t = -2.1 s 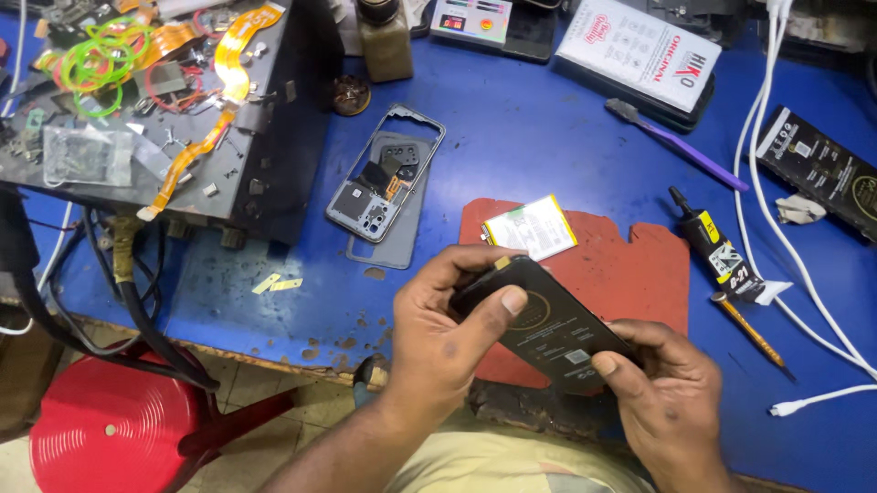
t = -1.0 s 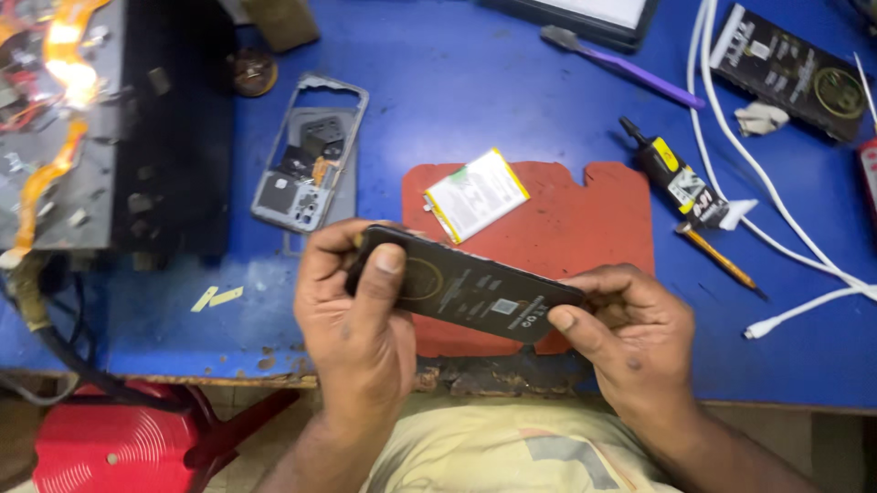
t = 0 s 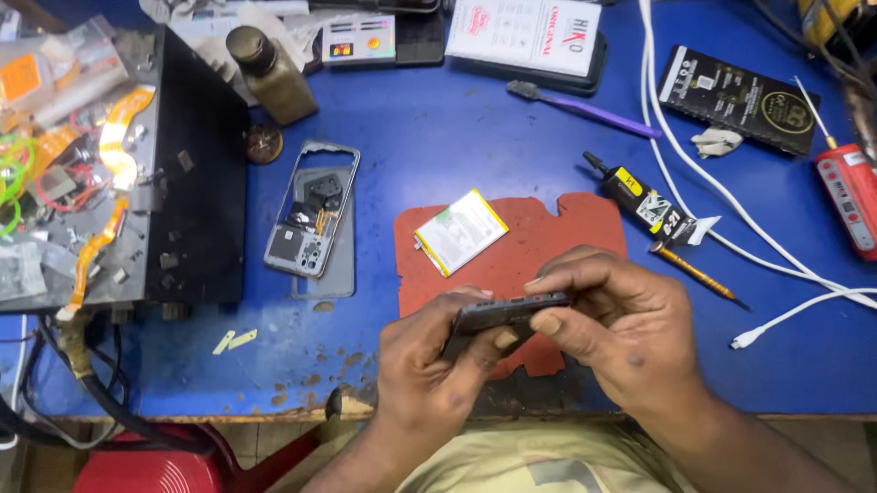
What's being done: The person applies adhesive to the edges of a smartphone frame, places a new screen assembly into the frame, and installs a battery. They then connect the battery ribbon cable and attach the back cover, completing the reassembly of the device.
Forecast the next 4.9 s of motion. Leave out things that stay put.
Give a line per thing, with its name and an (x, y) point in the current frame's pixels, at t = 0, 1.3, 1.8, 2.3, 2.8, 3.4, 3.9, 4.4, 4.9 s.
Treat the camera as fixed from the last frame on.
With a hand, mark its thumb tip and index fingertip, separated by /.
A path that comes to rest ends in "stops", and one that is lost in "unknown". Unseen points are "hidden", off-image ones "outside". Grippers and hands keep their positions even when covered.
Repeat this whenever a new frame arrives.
smartphone screen assembly with exposed circuitry: (500, 322) (464, 337) (492, 335) (486, 334) (474, 331) stops
left hand: (508, 335)/(502, 318) (519, 391)/(524, 369) (466, 375)/(459, 305) (459, 376)/(449, 298) (454, 375)/(441, 299) (455, 374)/(445, 321) (456, 361)/(454, 344) (423, 354)/(427, 336) (430, 396)/(439, 361)
right hand: (543, 320)/(538, 286) (546, 354)/(540, 334) (574, 329)/(551, 309) (563, 328)/(537, 311) (491, 375)/(470, 351) (497, 374)/(475, 351) (482, 369)/(476, 341) (484, 372)/(473, 346) (482, 369)/(469, 349)

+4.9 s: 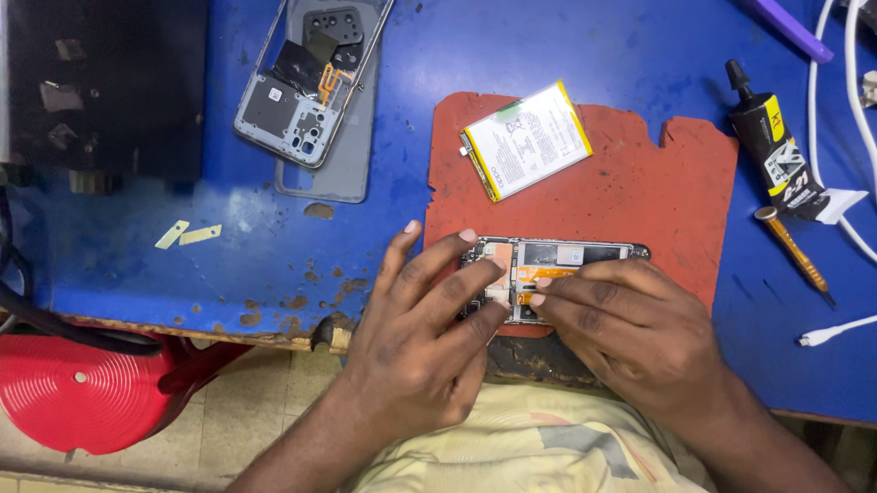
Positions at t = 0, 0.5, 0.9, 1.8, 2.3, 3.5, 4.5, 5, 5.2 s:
left hand: (476, 340)/(500, 305) (487, 347)/(506, 307) (490, 345)/(505, 303) (488, 344)/(508, 302) (479, 345)/(505, 306) (478, 348)/(502, 310) (486, 343)/(505, 301) (492, 345)/(505, 303) (500, 339)/(505, 302)
right hand: (549, 321)/(544, 297) (547, 324)/(539, 295) (544, 325)/(537, 297) (585, 351)/(561, 311) (568, 353)/(544, 315) (567, 340)/(529, 302) (559, 350)/(542, 306) stops

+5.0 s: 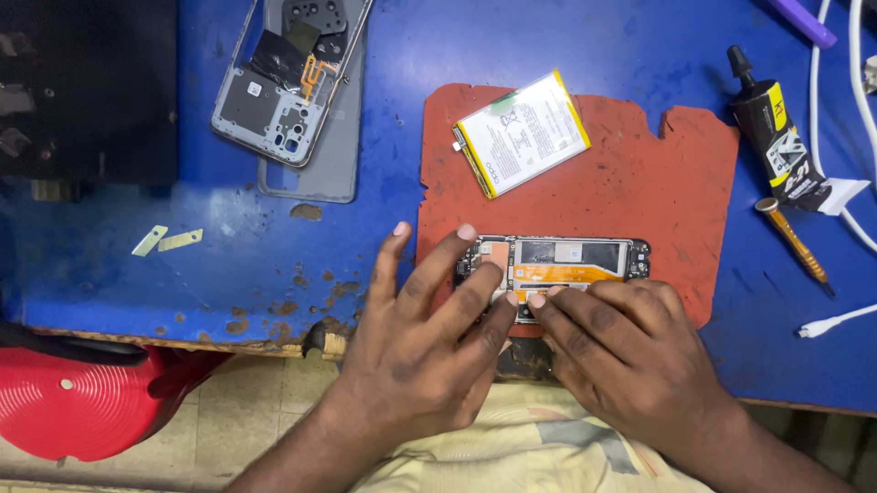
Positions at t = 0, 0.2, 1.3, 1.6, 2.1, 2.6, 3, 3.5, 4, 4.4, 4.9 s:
smartphone screen assembly with exposed circuitry: (552, 279) (554, 279) (550, 308) (539, 346) (539, 346) (539, 346) (546, 299) (565, 282) (570, 275) (571, 278) (574, 261)
white phone battery with yellow edges: (522, 133) (522, 133) (512, 96) (576, 194) (564, 274) (580, 380) (594, 280) (585, 277) (586, 273) (589, 271) (592, 255)
left hand: (490, 346)/(503, 303) (498, 340)/(503, 302) (459, 327)/(475, 294) (457, 302)/(445, 247) (549, 283)/(517, 262) (574, 378)/(548, 343) (501, 317)/(496, 238) (511, 328)/(517, 254) (511, 320)/(518, 254) (516, 322)/(521, 254) (523, 317)/(528, 246)
right hand: (557, 348)/(540, 304) (559, 344)/(545, 303) (556, 114)/(522, 75) (580, 221)/(556, 175) (579, 293)/(555, 240) (633, 453)/(601, 352) (613, 344)/(595, 277) (600, 340)/(578, 274) (595, 332)/(576, 270) (595, 329)/(578, 267) (602, 313)/(586, 255)

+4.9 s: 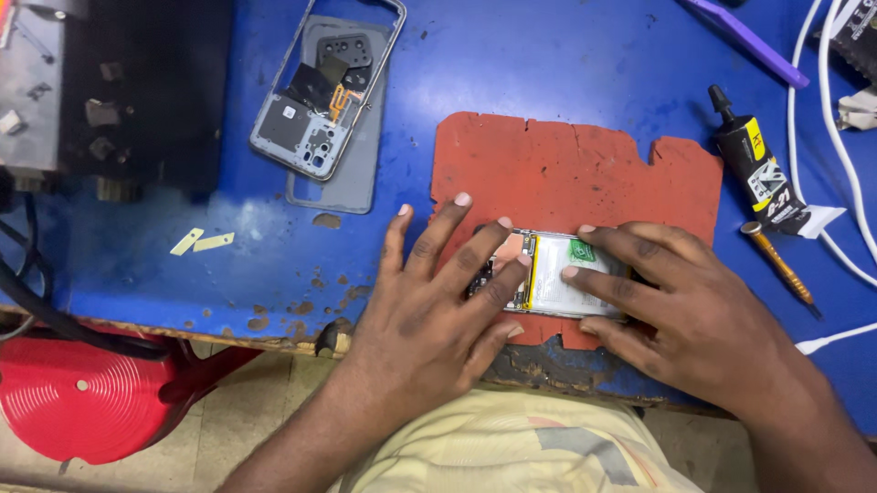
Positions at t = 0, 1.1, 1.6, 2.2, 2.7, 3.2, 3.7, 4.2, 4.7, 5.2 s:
smartphone screen assembly with exposed circuitry: (556, 274) (561, 276) (559, 279) (564, 290) (562, 279) (566, 290) (552, 290) (566, 299) (575, 288) (555, 276)
white phone battery with yellow edges: (578, 275) (584, 277) (582, 279) (585, 290) (583, 279) (583, 287) (573, 287) (586, 293) (611, 282) (590, 280)
gray phone midframe with camera cutouts: (329, 85) (329, 85) (329, 85) (329, 85) (329, 85) (329, 85) (335, 80) (567, 181) (572, 267) (552, 269)
left hand: (513, 330)/(517, 262) (352, 169)/(299, 93) (502, 401)/(485, 355) (533, 381)/(547, 334) (521, 358)/(538, 307) (341, 165)/(267, 66) (339, 159)/(256, 39) (485, 251)/(509, 140) (533, 321)/(592, 220) (475, 351)/(479, 318)
right hand: (589, 331)/(572, 275) (586, 334)/(575, 291) (583, 335)/(573, 292) (586, 346)/(576, 302) (583, 336)/(575, 291) (587, 342)/(588, 302) (585, 331)/(582, 300) (618, 315)/(636, 279) (588, 321)/(581, 294) (558, 335)/(550, 302)

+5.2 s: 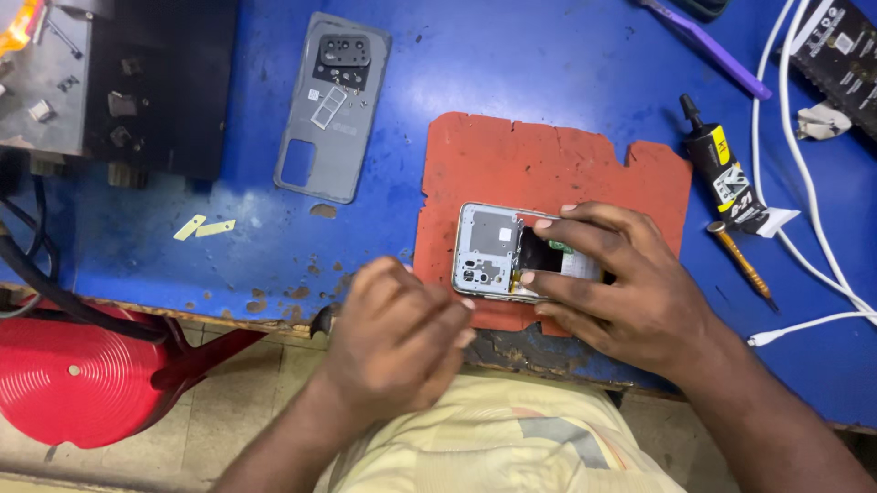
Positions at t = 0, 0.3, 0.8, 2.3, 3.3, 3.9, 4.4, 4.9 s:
white phone battery with yellow edges: (571, 262) (569, 265) (570, 268) (560, 264) (558, 265) (560, 265) (553, 262) (561, 266)
left hand: (464, 326)/(467, 294) (464, 332)/(481, 291) (470, 338)/(493, 293) (486, 339)/(497, 285) (482, 339)/(497, 291) (486, 338)/(492, 292) (486, 341)/(493, 295) (443, 298)/(457, 253)
right hand: (541, 313)/(533, 282) (539, 314)/(536, 291) (543, 318)/(533, 294) (529, 316)/(524, 292) (531, 314)/(525, 288) (537, 326)/(529, 280) (536, 317)/(538, 266) (535, 326)/(516, 286)

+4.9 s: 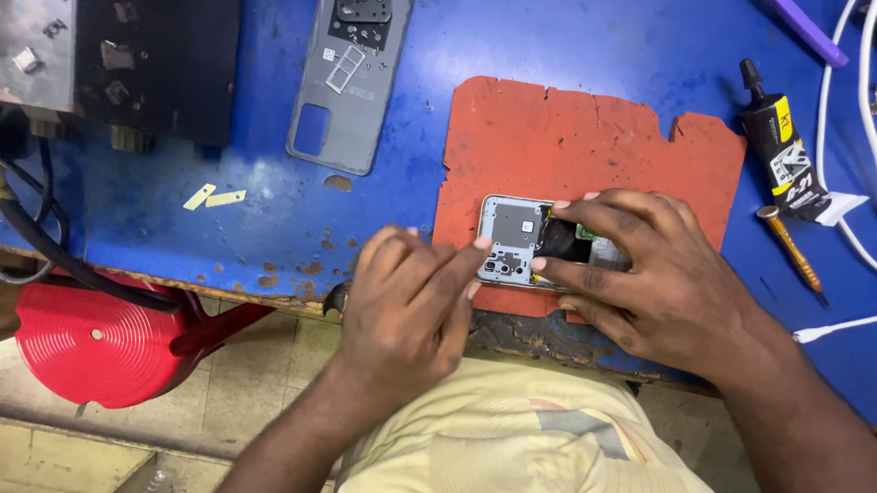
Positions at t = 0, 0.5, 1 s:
left hand: (465, 285)/(483, 238) (486, 284)/(510, 198) (491, 283)/(505, 188)
right hand: (563, 316)/(544, 273) (562, 312)/(555, 256) (556, 305)/(555, 234)

